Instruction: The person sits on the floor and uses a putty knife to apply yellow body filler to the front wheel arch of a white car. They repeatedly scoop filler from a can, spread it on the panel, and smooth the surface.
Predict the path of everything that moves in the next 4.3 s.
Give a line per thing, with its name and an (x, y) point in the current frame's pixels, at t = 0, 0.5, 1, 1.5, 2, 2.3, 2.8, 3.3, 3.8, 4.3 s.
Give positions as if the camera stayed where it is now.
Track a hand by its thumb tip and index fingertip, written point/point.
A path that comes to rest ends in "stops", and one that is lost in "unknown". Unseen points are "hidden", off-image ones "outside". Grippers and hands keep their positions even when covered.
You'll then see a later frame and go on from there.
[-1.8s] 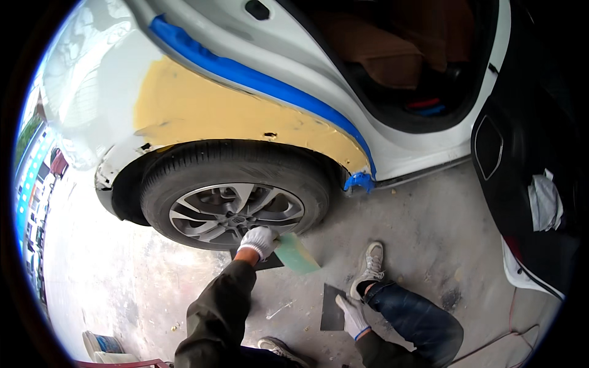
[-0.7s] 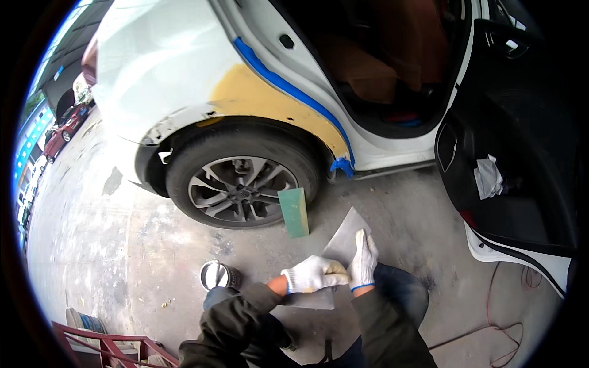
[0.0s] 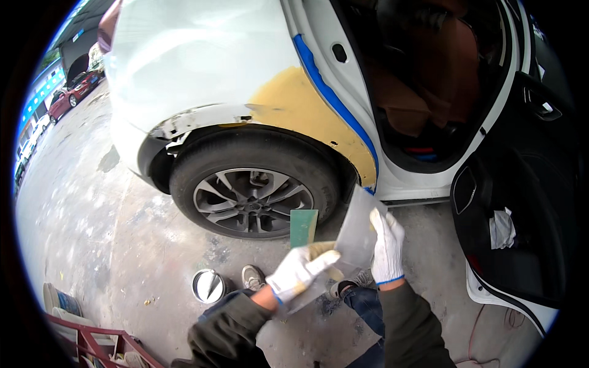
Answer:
rectangular steel putty scraper: (359, 227) (366, 182) (350, 156) (349, 149) (349, 150) (348, 150) (347, 150) (367, 175) (359, 173) (341, 152)
rectangular steel putty scraper: (306, 293) (331, 288) (337, 297) (333, 297) (334, 298) (335, 298) (337, 298) (336, 296) stops
left hand: (338, 250)/(339, 253) (358, 237)/(368, 242) (367, 249)/(372, 252) (362, 244)/(369, 248) (364, 245)/(371, 248) (365, 246)/(371, 249) (366, 247)/(372, 250) (363, 246)/(370, 249) stops
right hand: (375, 214)/(368, 219) (369, 172)/(382, 180) (362, 166)/(366, 162) (364, 164)/(368, 163) (362, 165)/(367, 160) (365, 165)/(365, 162) (354, 156)/(368, 158) (363, 152)/(378, 161) (357, 156)/(374, 162) (346, 157)/(361, 162)

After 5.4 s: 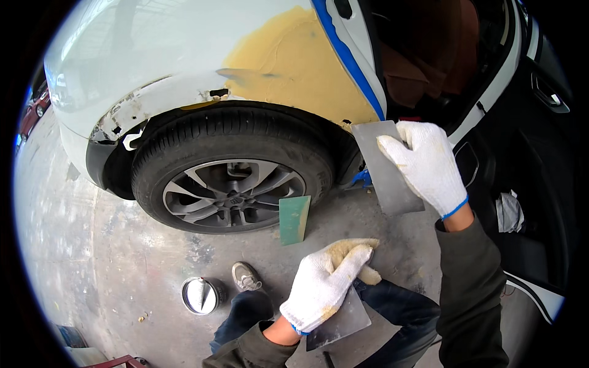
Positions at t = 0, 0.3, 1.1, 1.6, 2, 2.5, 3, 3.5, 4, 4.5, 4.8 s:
rectangular steel putty scraper: (387, 168) (386, 163) (372, 179) (359, 178) (371, 176) (364, 175) (381, 184) (381, 168) (385, 211) (381, 181) (381, 182)
rectangular steel putty scraper: (340, 319) (340, 321) (335, 321) (336, 321) (337, 321) (337, 322) (334, 324) (332, 325) (327, 322) (339, 320) (338, 320)
left hand: (362, 251)/(369, 247) (364, 252)/(373, 249) (359, 251)/(368, 247) (362, 247)/(370, 247) (361, 247)/(370, 246) (363, 251)/(370, 247) (359, 250)/(369, 246) (357, 249)/(366, 246) (347, 250)/(351, 250) (356, 256)/(359, 255) (356, 258)/(359, 257)
right hand: (385, 140)/(405, 150) (384, 135)/(393, 134) (384, 153)/(378, 163) (377, 152)/(353, 152) (382, 144)/(369, 150) (383, 148)/(363, 148) (396, 153)/(377, 154) (387, 142)/(373, 155) (396, 195)/(390, 193) (387, 180)/(394, 187) (388, 179)/(394, 187)

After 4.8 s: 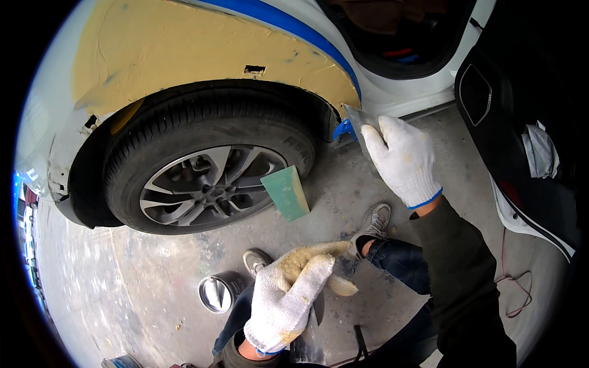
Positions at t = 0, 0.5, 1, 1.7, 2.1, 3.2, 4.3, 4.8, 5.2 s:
rectangular steel putty scraper: (362, 134) (364, 154) (371, 150) (360, 146) (360, 155) (365, 149) (366, 123) (365, 115) (365, 114)
rectangular steel putty scraper: (307, 340) (306, 342) (307, 342) (314, 342) (311, 342) (315, 347) stops
left hand: (324, 258)/(338, 248) (322, 260)/(336, 249) (324, 261)/(336, 249) (330, 262)/(341, 252) (328, 260)/(341, 249) (333, 264)/(347, 251) (331, 263)/(345, 252) (332, 267)/(345, 255) (332, 268)/(345, 254)
right hand: (370, 128)/(382, 136) (371, 128)/(366, 135) (375, 123)/(365, 129) (358, 130)/(351, 135) (374, 127)/(357, 128) (366, 128)/(386, 142) (376, 135)/(388, 137) (388, 134)/(380, 122) (388, 132)/(378, 121)

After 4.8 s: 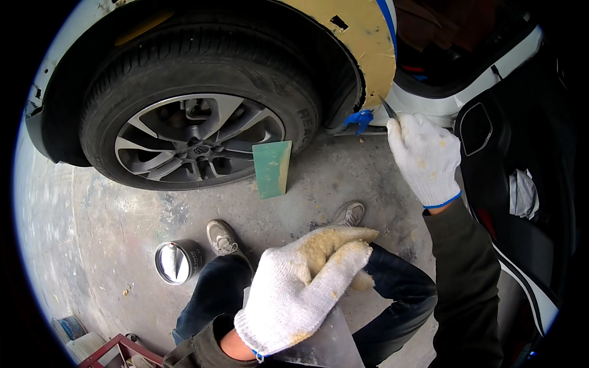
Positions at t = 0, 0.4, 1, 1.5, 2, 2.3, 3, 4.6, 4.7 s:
rectangular steel putty scraper: (390, 111) (389, 110) (388, 109) (391, 124) (387, 141) (386, 144) (389, 141) (333, 139) (333, 137)
rectangular steel putty scraper: (324, 343) (325, 343) (325, 342) (324, 343) (323, 341) (322, 338) (322, 339) (259, 325) (261, 323)
left hand: (356, 250)/(360, 240) (354, 251)/(359, 240) (354, 250)/(357, 239) (354, 248)/(358, 236) (359, 247)/(362, 234) (354, 243)/(354, 238) (355, 248)/(353, 241) (277, 245)/(280, 240) (279, 245)/(281, 240)
right hand: (405, 135)/(402, 123) (405, 134)/(401, 121) (404, 131)/(400, 120) (393, 113)/(408, 125) (396, 117)/(391, 122) (397, 125)/(391, 124) (402, 117)/(397, 128) (340, 131)/(327, 140) (340, 131)/(327, 140)

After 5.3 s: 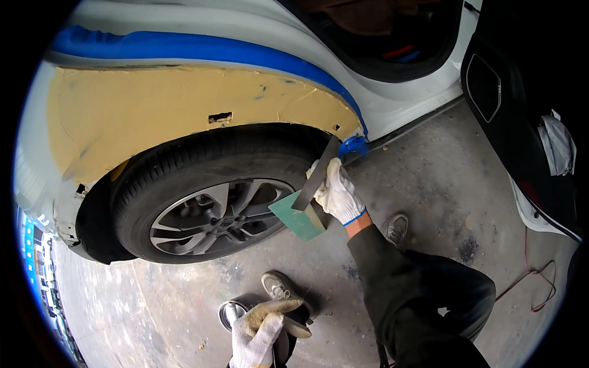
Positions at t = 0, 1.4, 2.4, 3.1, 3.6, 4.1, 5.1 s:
rectangular steel putty scraper: (316, 173) (331, 272) (357, 298) (332, 189) (287, 162) (289, 151) (260, 148)
rectangular steel putty scraper: (274, 355) (316, 352) (283, 317) (264, 349) (235, 356) (251, 361) (252, 357)
left hand: (279, 311)/(296, 298) (333, 301)/(337, 301) (286, 254)/(299, 250) (239, 285)/(262, 273) (211, 295)/(233, 287) (238, 296)/(259, 290) (239, 295)/(261, 290)
right hand: (335, 159)/(320, 172) (330, 277)/(330, 280) (360, 275)/(364, 280) (352, 177)/(339, 171) (310, 163)/(306, 179) (316, 155)/(309, 163) (280, 151)/(274, 156)

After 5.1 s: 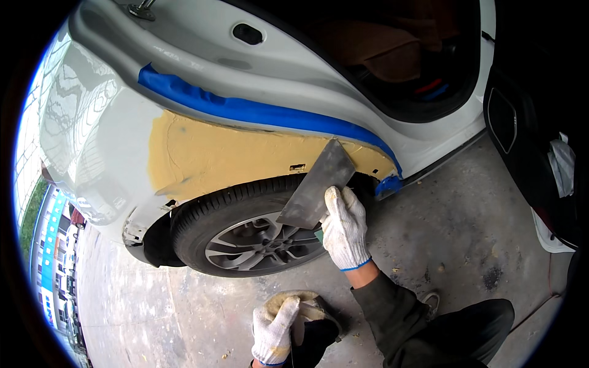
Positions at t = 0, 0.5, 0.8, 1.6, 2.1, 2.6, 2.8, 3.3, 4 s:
rectangular steel putty scraper: (318, 185) (317, 185) (316, 186) (344, 265) (366, 204) (386, 213) (420, 195) (360, 196) (359, 196)
rectangular steel putty scraper: (292, 350) (294, 350) (294, 350) (263, 335) (277, 334) (273, 333) (280, 336) stops
left hand: (292, 296)/(308, 296) (294, 296)/(310, 297) (295, 296)/(310, 295) (254, 294)/(258, 281) (274, 293)/(275, 294) (265, 292)/(271, 298) (268, 297)/(276, 299) (279, 296)/(285, 300) (276, 298)/(282, 304)
right hand: (333, 188)/(328, 191) (332, 189)/(331, 199) (330, 190)/(330, 198) (353, 263)/(350, 268) (378, 207)/(368, 203) (399, 214)/(396, 218) (424, 199)/(427, 208) (374, 201)/(364, 195) (372, 200)/(365, 194)

